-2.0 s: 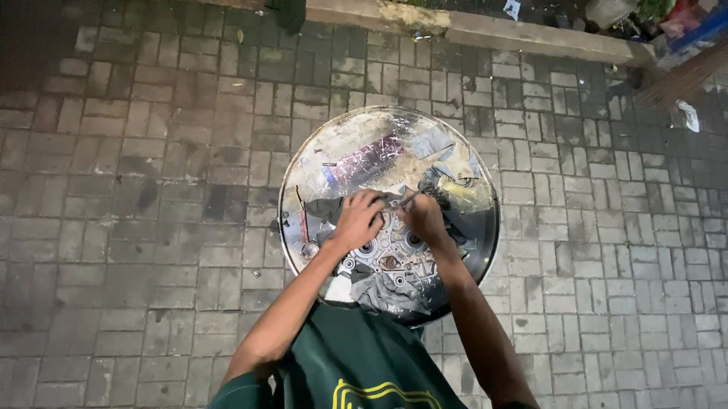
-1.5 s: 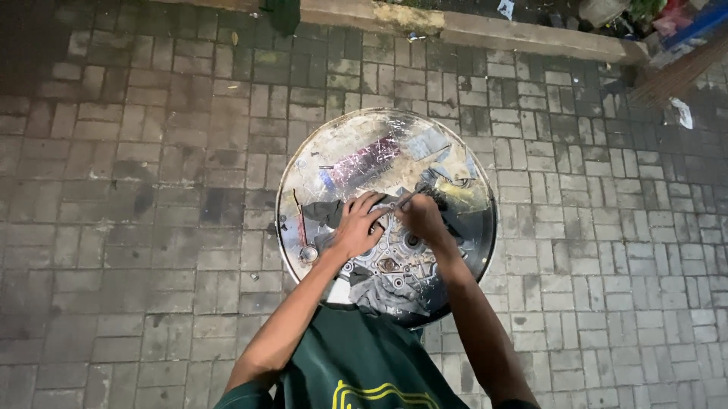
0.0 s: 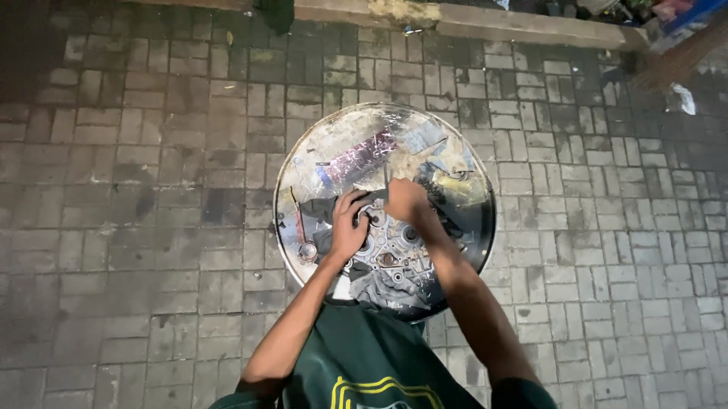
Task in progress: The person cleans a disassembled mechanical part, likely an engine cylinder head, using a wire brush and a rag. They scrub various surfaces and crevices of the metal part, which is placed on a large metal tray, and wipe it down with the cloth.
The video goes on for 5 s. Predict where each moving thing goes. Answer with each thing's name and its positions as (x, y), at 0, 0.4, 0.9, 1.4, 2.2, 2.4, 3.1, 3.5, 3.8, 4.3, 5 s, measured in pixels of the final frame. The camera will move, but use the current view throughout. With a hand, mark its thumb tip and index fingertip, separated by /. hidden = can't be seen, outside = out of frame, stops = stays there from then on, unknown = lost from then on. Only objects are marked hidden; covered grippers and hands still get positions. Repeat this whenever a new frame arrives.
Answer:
thin metal scraper tool: (387, 186) (387, 186) (398, 177) (401, 180) (369, 184) (386, 186) (391, 187) (384, 187) (387, 191) (395, 200) hidden
left hand: (362, 215)/(372, 204) (371, 216)/(379, 207) (380, 221)/(388, 206) (380, 223)/(388, 206) (369, 215)/(375, 205) (372, 214)/(376, 208) (392, 190)/(391, 189) (388, 190)/(386, 190) (386, 197)/(383, 199) (398, 205)/(396, 200) (337, 239)/(339, 229)
right hand: (384, 209)/(393, 207) (390, 206)/(396, 203) (395, 200)/(402, 196) (380, 206)/(392, 203) (380, 201)/(383, 204) (386, 206)/(389, 204) (401, 197)/(397, 192) (395, 196)/(390, 190) (399, 202)/(392, 196) (393, 206)/(400, 216) (382, 204)/(402, 223)

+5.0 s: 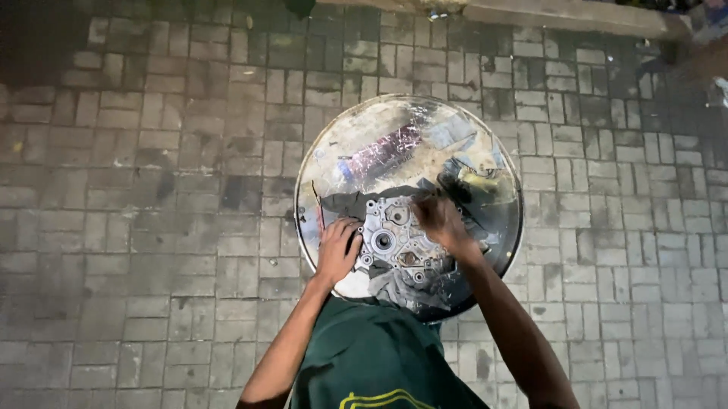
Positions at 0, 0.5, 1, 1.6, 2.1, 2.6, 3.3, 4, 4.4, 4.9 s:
thin metal scraper tool: hidden hidden (408, 190) (422, 209) (426, 215) (426, 225) (425, 216) (433, 211) (423, 215) hidden
right hand: (408, 203)/(428, 224) (411, 208)/(427, 219) (403, 204)/(417, 201) (411, 200)/(424, 215) (414, 207)/(414, 206) (418, 216)/(417, 216) (414, 217)/(413, 216) (419, 214)/(416, 215) (416, 213)/(413, 209) (408, 210)/(404, 203)

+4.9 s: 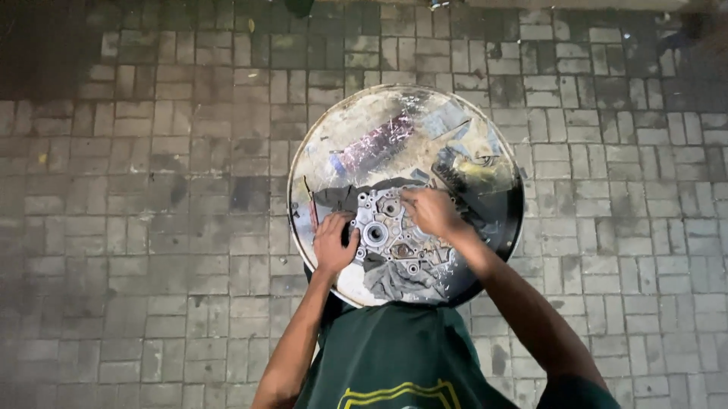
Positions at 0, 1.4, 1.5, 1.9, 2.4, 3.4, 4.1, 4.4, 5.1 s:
thin metal scraper tool: hidden (412, 197) hidden hidden hidden (406, 182) hidden hidden (407, 196)
right hand: (401, 202)/(396, 196) (405, 198)/(403, 194) (401, 194)/(412, 204) (401, 202)/(410, 201) (407, 202)/(413, 200) (397, 201)/(413, 204) (401, 204)/(417, 211) (404, 199)/(394, 191) (396, 192)/(405, 205)

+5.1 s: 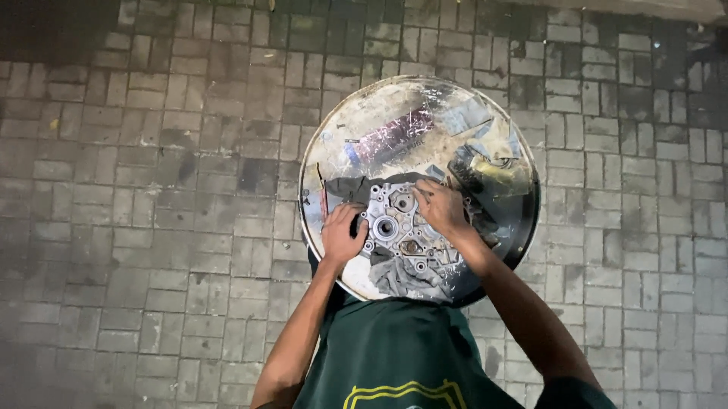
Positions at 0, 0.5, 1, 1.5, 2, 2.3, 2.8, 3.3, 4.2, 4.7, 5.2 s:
thin metal scraper tool: (423, 191) (431, 190) (424, 198) (424, 196) (439, 187) (449, 182) (452, 187) (442, 189) (439, 200) (441, 193) (444, 184)
right hand: (412, 186)/(420, 200) (416, 192)/(424, 198) (415, 197)/(415, 197) (412, 198)/(409, 192) (418, 203)/(414, 202) (425, 186)/(431, 193) (423, 185)/(429, 196) (423, 183)/(428, 197) (416, 189)/(425, 205) stops

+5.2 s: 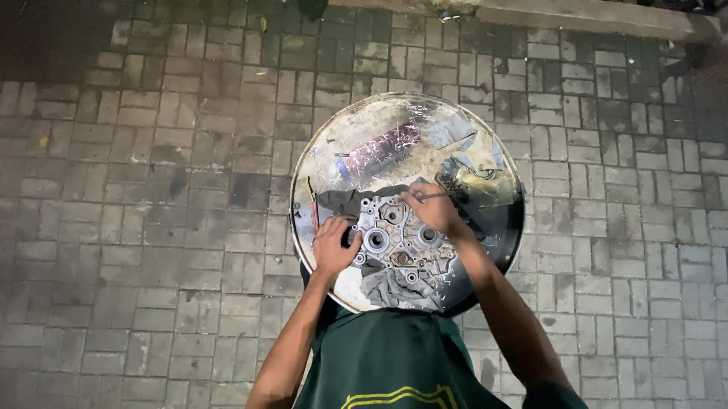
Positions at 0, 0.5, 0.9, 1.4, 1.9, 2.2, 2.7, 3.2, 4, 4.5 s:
silver engine crankcase half: (402, 236) (401, 235) (400, 235) (402, 234) (400, 235) (405, 235) (403, 233) (404, 235) (404, 207) (400, 223)
thin metal scraper tool: (431, 195) (423, 195) (426, 194) (439, 189) (454, 228) hidden hidden hidden (463, 251) (463, 251)
left hand: (359, 232)/(350, 232) (359, 233)/(351, 230) (359, 231)/(349, 231) (359, 232)/(352, 229) (365, 213)/(352, 213) (384, 231)/(358, 222) (421, 283)/(419, 257) (425, 271)/(426, 254) (406, 202)/(397, 185) (373, 217)/(370, 217)
right hand: (400, 198)/(404, 207) (400, 193)/(408, 205) (398, 189)/(403, 198) (409, 182)/(410, 189) (445, 230)/(452, 233) (442, 234)/(450, 231) (467, 236)/(465, 242) (454, 269)/(462, 259) (418, 261)/(421, 249) (423, 243)/(425, 250)

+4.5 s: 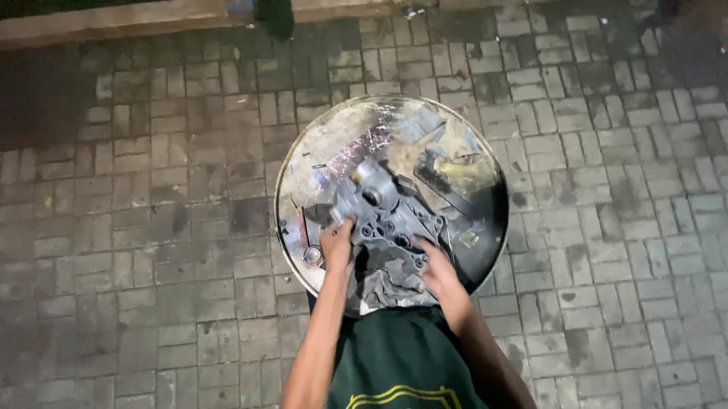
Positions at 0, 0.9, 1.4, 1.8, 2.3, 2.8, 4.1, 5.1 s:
silver engine crankcase half: (384, 218) (376, 232) (378, 237) (377, 237) (392, 203) (405, 253) (385, 238) (385, 240)
thin metal scraper tool: (448, 237) (448, 237) (448, 237) (448, 237) (448, 237) hidden (448, 284) (480, 234)
left hand: (355, 217)/(354, 217) (336, 246)/(340, 249) (341, 238)/(339, 251) (345, 233)/(335, 253) (395, 198)/(374, 199) (448, 293)/(433, 265) (429, 279)/(415, 259) (354, 263)/(357, 258)
right hand: (409, 233)/(415, 240) (412, 235)/(429, 229) (413, 240)/(426, 231) (408, 236)/(423, 230) (409, 229)/(396, 238) (472, 269)/(441, 255) (449, 275)/(441, 281) (475, 243)/(478, 239)

